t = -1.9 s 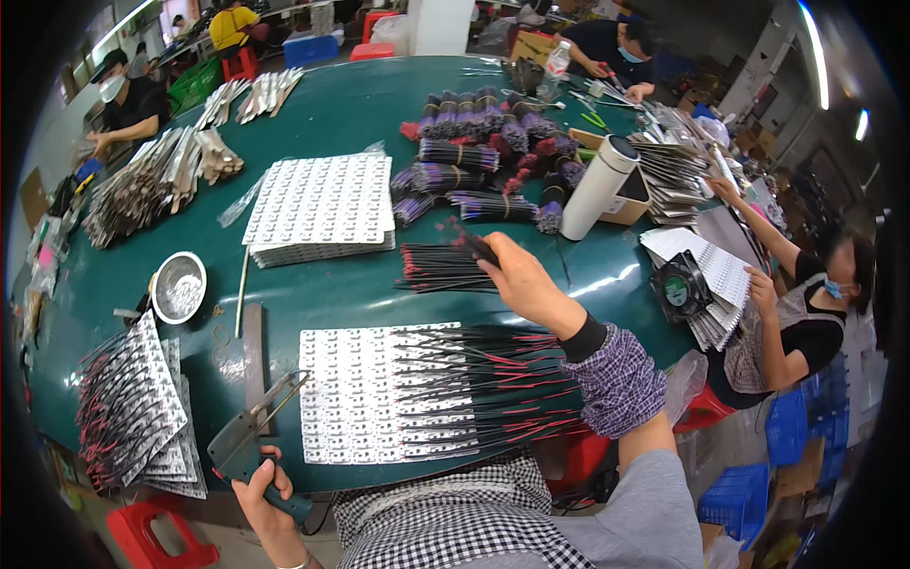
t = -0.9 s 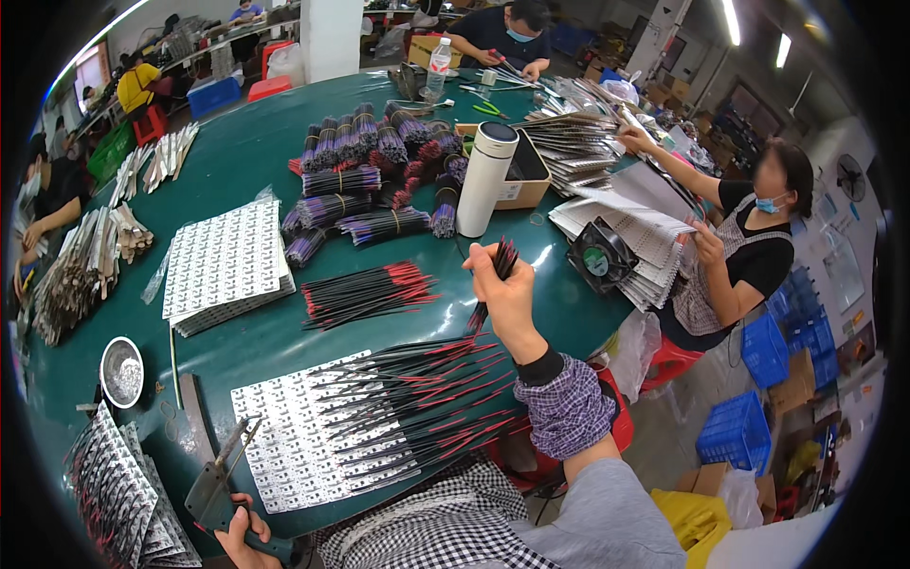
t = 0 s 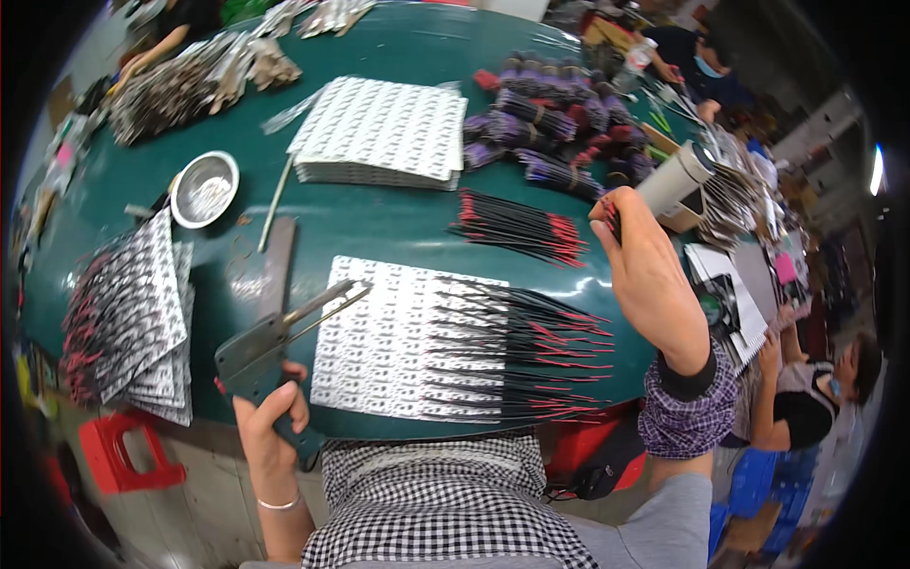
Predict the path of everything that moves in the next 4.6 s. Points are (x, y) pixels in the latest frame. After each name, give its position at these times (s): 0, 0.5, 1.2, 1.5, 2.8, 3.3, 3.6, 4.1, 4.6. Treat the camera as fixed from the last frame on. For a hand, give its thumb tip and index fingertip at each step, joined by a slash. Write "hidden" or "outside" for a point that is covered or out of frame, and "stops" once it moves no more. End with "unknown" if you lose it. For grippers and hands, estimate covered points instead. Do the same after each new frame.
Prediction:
dark green soldering gun: (259, 356) (239, 354) (296, 344) (300, 344) (330, 351) (328, 349) (332, 348) (304, 361) (297, 364)
handful of black wires with red tips: (616, 225) (451, 279) (451, 281) (449, 277) (444, 273) (444, 267) (441, 268) (440, 267) (445, 285)
left hand: (287, 389)/(287, 367) (273, 384)/(246, 344) (331, 374)/(308, 339) (335, 375)/(311, 340) (348, 375)/(339, 365) (348, 373)/(338, 360) (351, 371)/(341, 358) (327, 388)/(313, 357) (322, 392)/(300, 356)
right hand: (598, 232)/(598, 213) (422, 287)/(430, 270) (423, 284)/(429, 278) (422, 278)/(429, 275) (423, 281)/(433, 284) (424, 280)/(434, 282) (421, 282)/(432, 284) (423, 279)/(433, 280) (424, 290)/(426, 274)

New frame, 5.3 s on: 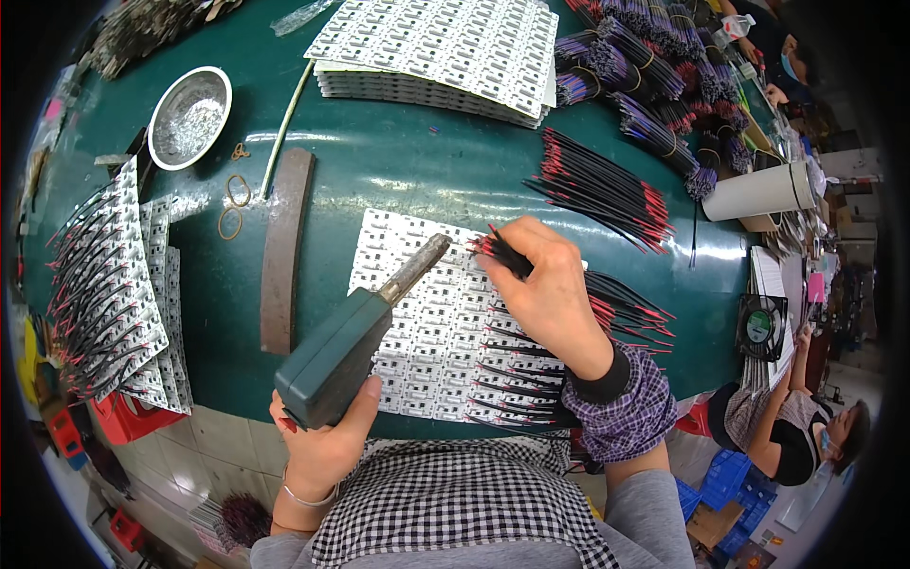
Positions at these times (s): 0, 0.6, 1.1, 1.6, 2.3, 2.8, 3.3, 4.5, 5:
dark green soldering gun: (340, 349) (354, 353) (363, 352) (360, 357) (325, 369) (330, 370) (355, 370) (354, 378) (302, 391)
handful of black wires with red tips: (515, 260) (512, 261) (512, 263) (512, 259) (520, 260) (508, 282) (502, 282) (506, 273) (527, 280)
left hand: (371, 386)/(353, 352) (382, 385)/(368, 367) (385, 384)/(374, 376) (383, 390)/(373, 381) (358, 401)/(337, 364) (363, 403)/(342, 372) (384, 400)/(369, 389) (375, 412)/(366, 400) (349, 416)/(321, 378)
right hand: (491, 261)/(495, 242) (486, 264)/(497, 254) (488, 265)/(497, 254) (489, 260)/(500, 253) (499, 259)/(505, 250) (482, 286)/(489, 272) (479, 284)/(489, 273) (479, 277)/(486, 268) (500, 282)/(500, 266)

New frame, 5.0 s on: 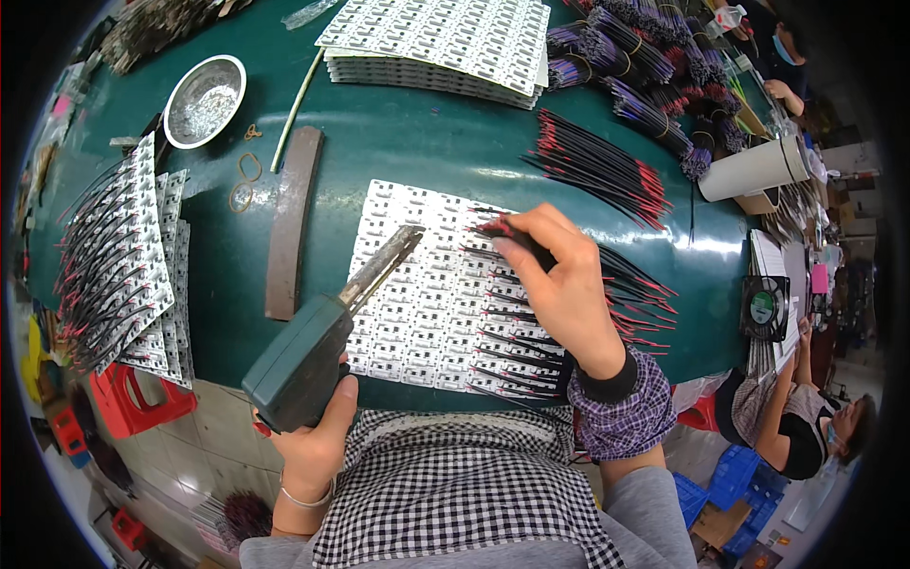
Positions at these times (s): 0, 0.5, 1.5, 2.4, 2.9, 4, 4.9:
dark green soldering gun: (304, 357) (336, 363) (342, 367) (322, 376) (354, 362) (319, 375) (334, 377)
handful of black wires with red tips: (526, 245) (506, 268) (503, 265) (508, 261) (496, 266) (517, 276) (503, 276)
left hand: (350, 384)/(323, 345) (366, 389)/(349, 367) (365, 391)/(353, 368) (354, 401)/(339, 370) (382, 391)/(371, 380) (352, 400)/(327, 365) (364, 404)/(350, 376)
right hand: (501, 247)/(500, 233) (482, 272)/(488, 259) (482, 270)/(487, 258) (483, 268)/(489, 254) (477, 270)/(484, 253) (487, 277)/(489, 254) (482, 283)/(485, 269)

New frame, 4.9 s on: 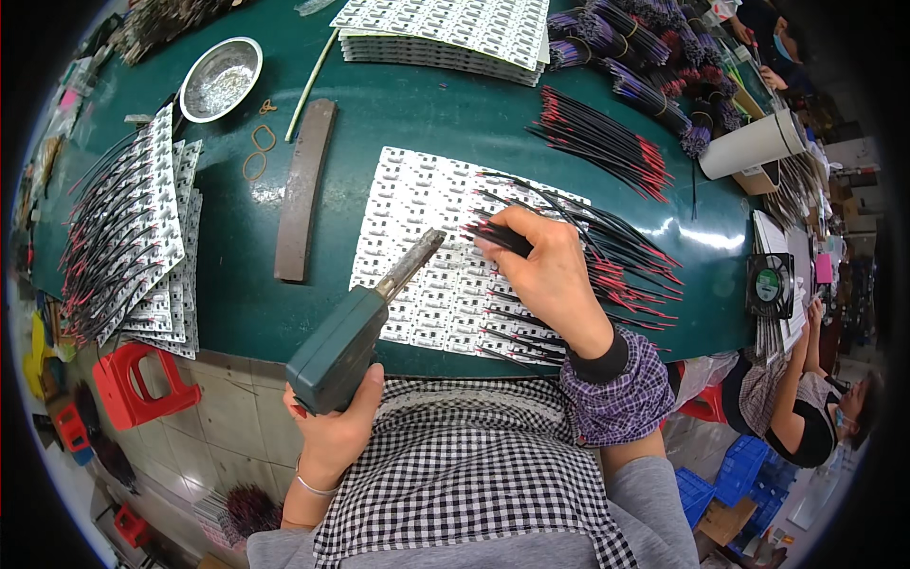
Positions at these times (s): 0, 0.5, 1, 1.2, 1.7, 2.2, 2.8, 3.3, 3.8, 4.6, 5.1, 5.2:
dark green soldering gun: (341, 343) (358, 341) (352, 346) (353, 345) (361, 348) (334, 352) (342, 359) (362, 359) (346, 364) (327, 371) stops
handful of black wires with red tips: (510, 240) (507, 247) (507, 246) (505, 243) (504, 243) (521, 239) (503, 261) (502, 262) (503, 260) (503, 260) (510, 279) (508, 281)
left hand: (371, 371)/(357, 342) (383, 371)/(372, 347) (381, 371)/(370, 362) (379, 372)/(370, 353) (389, 374)/(379, 370) (372, 379)/(354, 352) (369, 385)/(354, 357) (389, 384)/(379, 376) (371, 388)/(360, 365) (367, 395)/(351, 372) (366, 395)/(345, 359) (366, 395)/(344, 361)
right hand: (489, 248)/(493, 234) (491, 254)/(492, 240) (488, 255)/(491, 240) (489, 255)/(492, 240) (487, 255)/(495, 235) (493, 236)/(501, 221) (483, 268)/(490, 257) (481, 270)/(492, 263) (483, 268)/(490, 262) (486, 269)/(490, 256) (491, 282)/(481, 262) (488, 287)/(479, 264)

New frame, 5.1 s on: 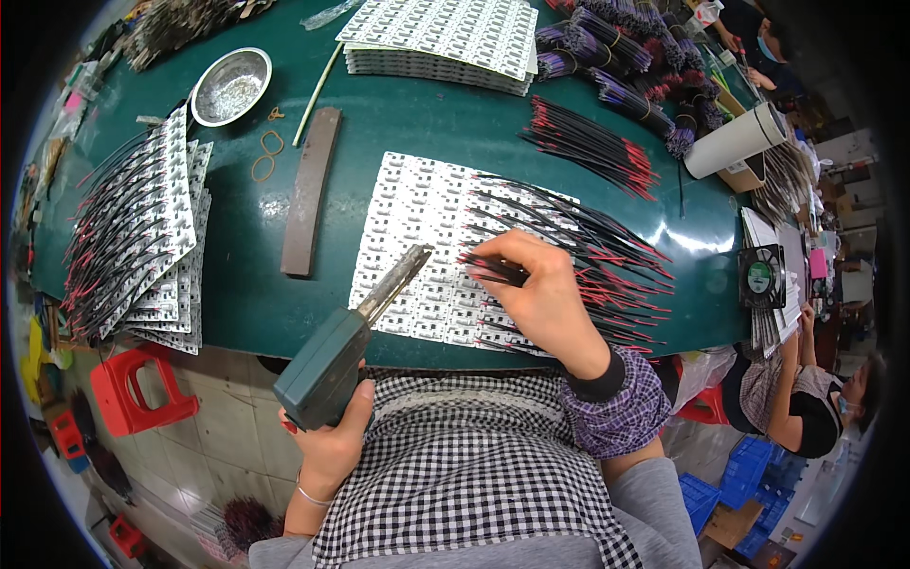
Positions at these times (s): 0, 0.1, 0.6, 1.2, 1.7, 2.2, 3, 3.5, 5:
dark green soldering gun: (327, 363) (328, 363) (350, 366) (346, 368) (363, 371) (354, 376) (331, 381) (333, 381) (362, 390)
handful of black wires with red tips: (506, 272) (504, 275) (500, 276) (500, 274) (497, 274) (498, 270) (507, 273) (499, 295) (497, 285)
left hand: (368, 387)/(347, 353) (368, 387)/(346, 354) (378, 393)/(366, 377) (379, 393)/(365, 380) (388, 396)/(376, 389) (381, 399)/(371, 388) (363, 402)/(345, 374) (363, 407)/(342, 373) (383, 412)/(375, 411)
right hand: (488, 275)/(478, 256) (485, 281)/(476, 259) (479, 283)/(486, 267) (476, 278)/(480, 267) (475, 280)/(485, 271) (477, 278)/(485, 269) (485, 283)/(485, 263) (474, 303)/(480, 290) (475, 297)/(482, 285)

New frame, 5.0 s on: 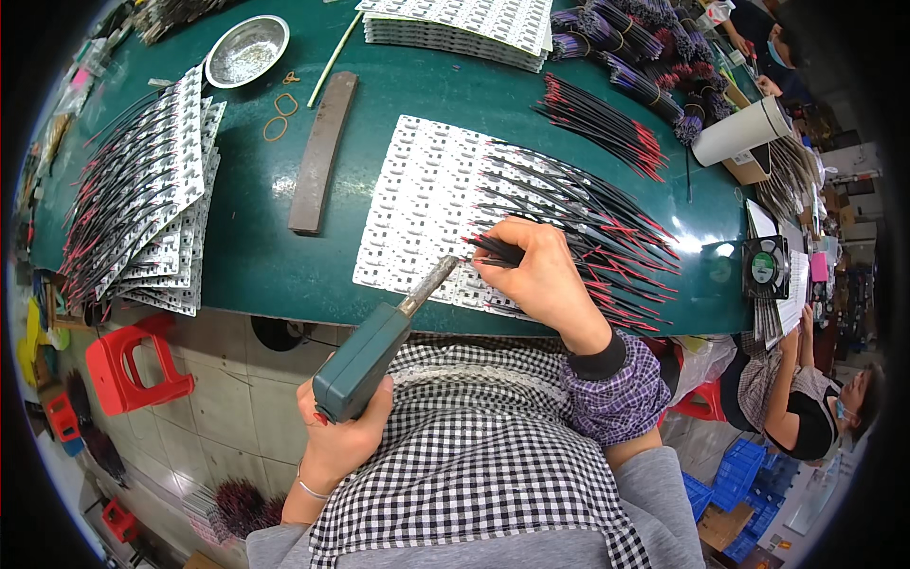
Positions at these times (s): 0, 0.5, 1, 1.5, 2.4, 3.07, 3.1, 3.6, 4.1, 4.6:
dark green soldering gun: (365, 356) (338, 361) (338, 364) (359, 367) (356, 373) (359, 374) (359, 374) (351, 373) (317, 378) (273, 326)
handful of black wires with red tips: (508, 253) (523, 256) (509, 278) (506, 276) (506, 272) (504, 267) (504, 268) (501, 267) (500, 266) (451, 264)
left hand: (386, 380)/(378, 378) (372, 387)/(359, 372) (374, 391)/(362, 374) (383, 390)/(373, 386) (383, 395)/(373, 391) (385, 398)/(375, 394) (385, 398)/(375, 394) (378, 397)/(370, 389) (359, 397)/(347, 383) (314, 348)/(301, 324)
right hand: (485, 264)/(492, 253) (498, 268)/(498, 251) (483, 281)/(489, 269) (480, 281)/(488, 274) (481, 282)/(488, 270) (483, 279)/(485, 264) (482, 279)/(485, 264) (479, 278)/(484, 262) (478, 278)/(484, 259) (447, 274)/(449, 258)

